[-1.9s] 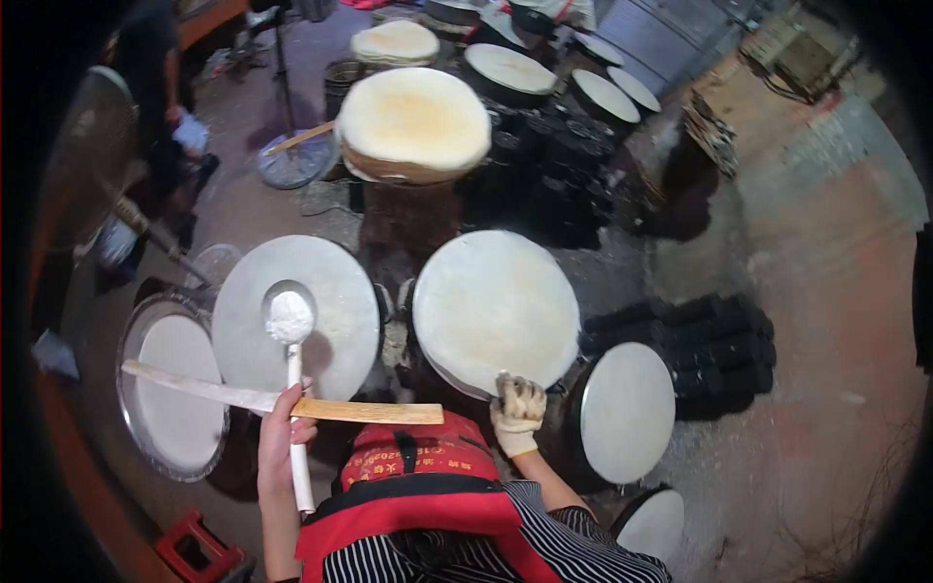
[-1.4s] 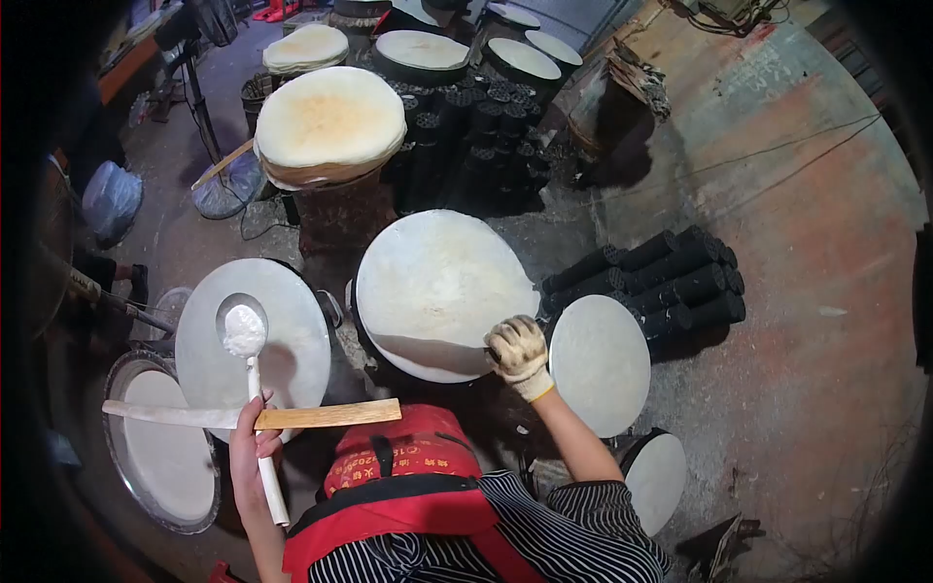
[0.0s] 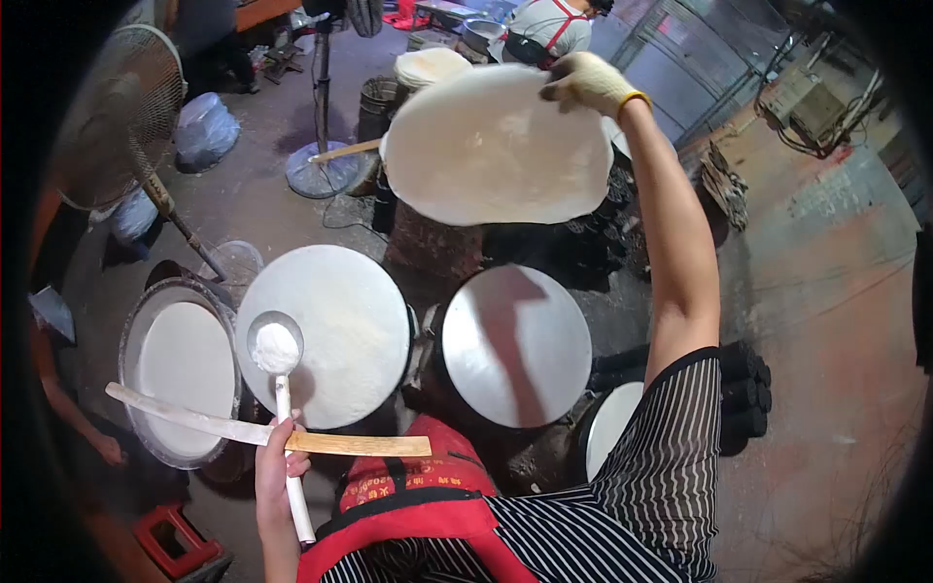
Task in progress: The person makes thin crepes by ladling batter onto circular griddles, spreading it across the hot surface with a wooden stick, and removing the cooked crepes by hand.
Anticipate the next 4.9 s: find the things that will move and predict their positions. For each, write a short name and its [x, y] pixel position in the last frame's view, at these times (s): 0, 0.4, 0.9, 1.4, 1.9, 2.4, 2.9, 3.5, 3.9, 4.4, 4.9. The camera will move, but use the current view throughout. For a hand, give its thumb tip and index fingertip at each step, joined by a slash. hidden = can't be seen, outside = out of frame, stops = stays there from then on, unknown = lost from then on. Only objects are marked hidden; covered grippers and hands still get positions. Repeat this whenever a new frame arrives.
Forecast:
metal ladle with white handle: [283, 396] [283, 365] [322, 326] [336, 380] outside outside hidden outside [297, 576] [170, 430] [199, 408]
long flat wooden stick: [265, 436] [270, 405] [302, 369] [298, 389] outside outside hidden outside [321, 576] [161, 392] [192, 405]
thin round crepe: [496, 146] [473, 97] [463, 149] [472, 164] stops
left hand: [288, 420]/[295, 413] [290, 385]/[296, 381] [326, 352]/[334, 349] [317, 387]/[323, 399] outside outside unknown
right hand: [549, 96]/[553, 89] [540, 119]/[533, 119] [521, 183]/[519, 193] [508, 545]/[508, 544] outside unknown

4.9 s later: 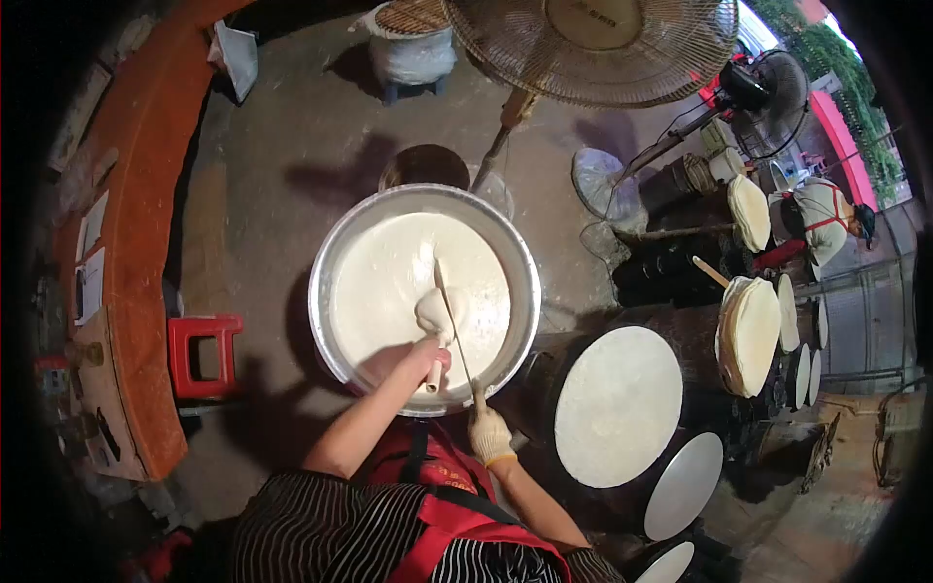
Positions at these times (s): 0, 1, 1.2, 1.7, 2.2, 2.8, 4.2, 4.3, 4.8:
metal ladle with white handle: [439, 335] [441, 378] [555, 480] outside hidden outside outside outside outside
long flat wooden stick: [458, 343] [562, 411] [633, 493] outside outside outside outside outside outside
left hand: [438, 341]/[437, 347] [445, 380]/[435, 398] [537, 488]/[525, 492] outside unknown
right hand: [475, 412]/[482, 382] [533, 511]/[569, 494] [549, 570]/[590, 563] outside outside outside outside outside outside

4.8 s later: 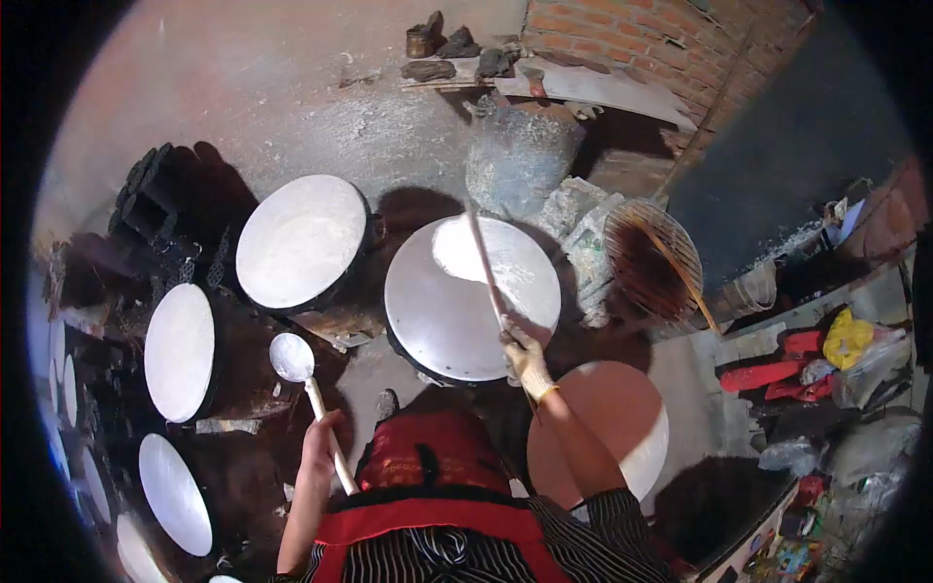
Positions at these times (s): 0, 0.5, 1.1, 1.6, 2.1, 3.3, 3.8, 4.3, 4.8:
metal ladle with white handle: [313, 394] [320, 406] [324, 409] [282, 397] [218, 429] [326, 437] [343, 437] [341, 422] [376, 371]
long flat wooden stick: [496, 299] [478, 293] [497, 357] [476, 420] [379, 290] [483, 391] [517, 385] [485, 376] [472, 380]
left hand: [335, 413]/[337, 415] [338, 427]/[345, 424] [336, 430]/[344, 429] [287, 423]/[294, 423] [228, 454]/[238, 449] [334, 470]/[343, 462] [358, 466]/[361, 461] [346, 451]/[347, 447] [381, 388]/[379, 391]
right hand: [506, 346]/[504, 335] [517, 347]/[508, 328] [533, 407]/[526, 392] [449, 468]/[452, 454] [365, 308]/[361, 298] [490, 430]/[476, 434] [502, 412]/[510, 399] [472, 411]/[474, 402] [479, 450]/[484, 432]

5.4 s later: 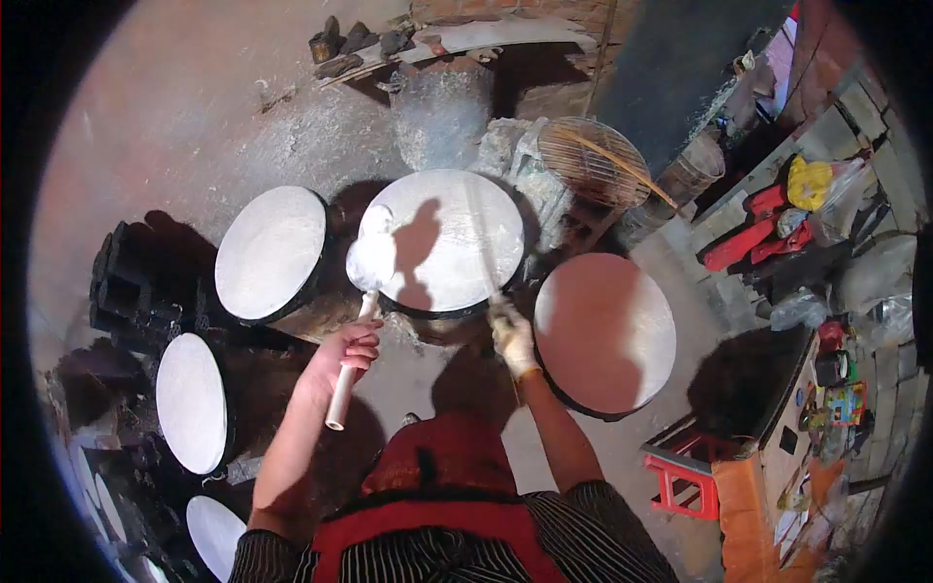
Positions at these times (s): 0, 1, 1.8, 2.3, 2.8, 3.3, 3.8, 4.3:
metal ladle with white handle: [366, 310] [459, 311] [289, 494] [191, 576] [196, 521] [175, 572] outside outside
long flat wooden stick: [493, 284] [504, 316] [367, 368] [201, 545] [215, 482] [202, 499] [219, 553] [230, 553]
left hand: [368, 326]/[376, 324] [469, 326]/[462, 330] [295, 502]/[300, 494] outside [204, 524]/[206, 530] [186, 566]/[190, 566] outside outside
right hand: [487, 323]/[485, 311] [515, 388]/[518, 367] [417, 439]/[412, 415] [224, 526]/[206, 528] [245, 482]/[234, 474] [218, 503]/[217, 501] [228, 553]/[227, 551] [240, 553]/[236, 547]

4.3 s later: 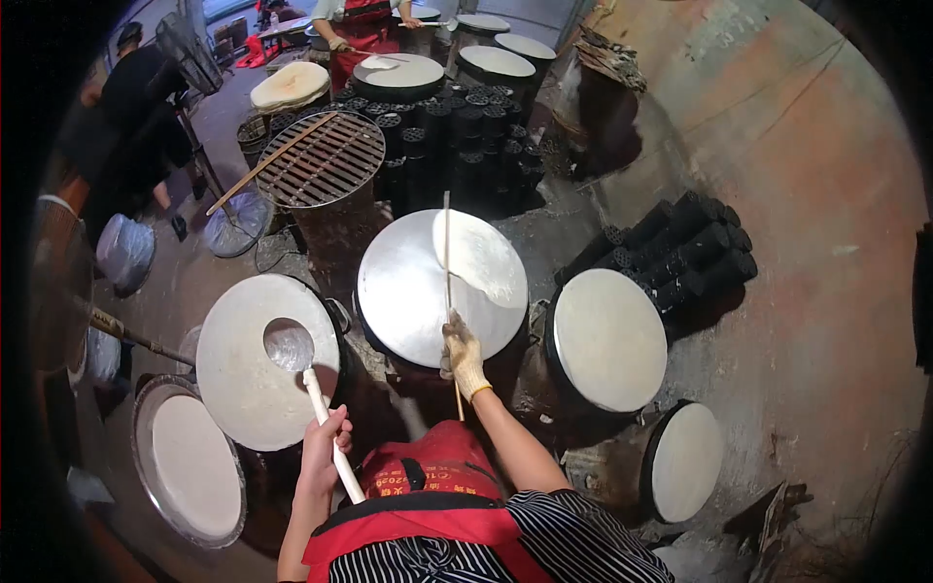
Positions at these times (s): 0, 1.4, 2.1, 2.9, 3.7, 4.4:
metal ladle with white handle: [312, 385] [409, 444] [412, 450] [299, 461] [286, 491] [377, 452]
long flat wooden stick: [449, 303] [469, 289] [471, 284] [449, 361] [433, 380] [455, 385]
left hand: [340, 407]/[340, 416] [445, 438]/[444, 434] [445, 449]/[445, 446] [327, 484]/[331, 479] [317, 520]/[319, 515] [405, 477]/[407, 472]
right hand: [448, 329]/[453, 316] [524, 310]/[510, 301] [522, 302]/[509, 296] [454, 441]/[454, 415] [430, 398]/[415, 401] [484, 407]/[477, 421]

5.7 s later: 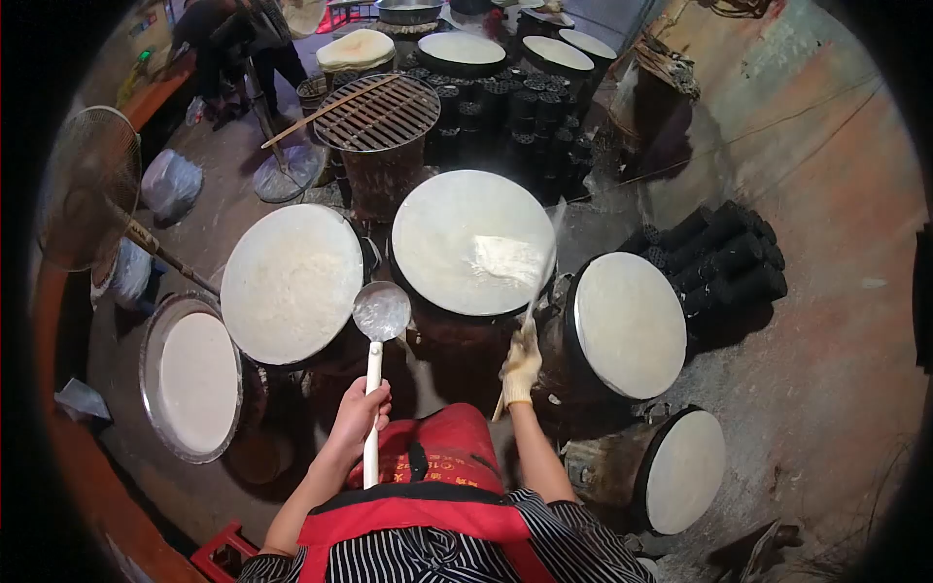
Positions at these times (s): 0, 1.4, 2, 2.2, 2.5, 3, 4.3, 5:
metal ladle with white handle: [375, 357] [421, 310] [291, 371] [311, 387] [419, 505] outside outside outside
long flat wooden stick: [532, 306] [476, 341] [395, 301] [417, 339] [525, 541] outside outside outside
left hand: [387, 382]/[385, 387] [426, 323]/[422, 331] [297, 391]/[297, 391] [313, 406]/[312, 406] [409, 510]/[411, 513] outside outside outside
right hand: [512, 334]/[516, 321] [498, 390]/[504, 370] [407, 353]/[415, 333] [403, 432]/[432, 409] [446, 579]/[465, 582] outside outside outside

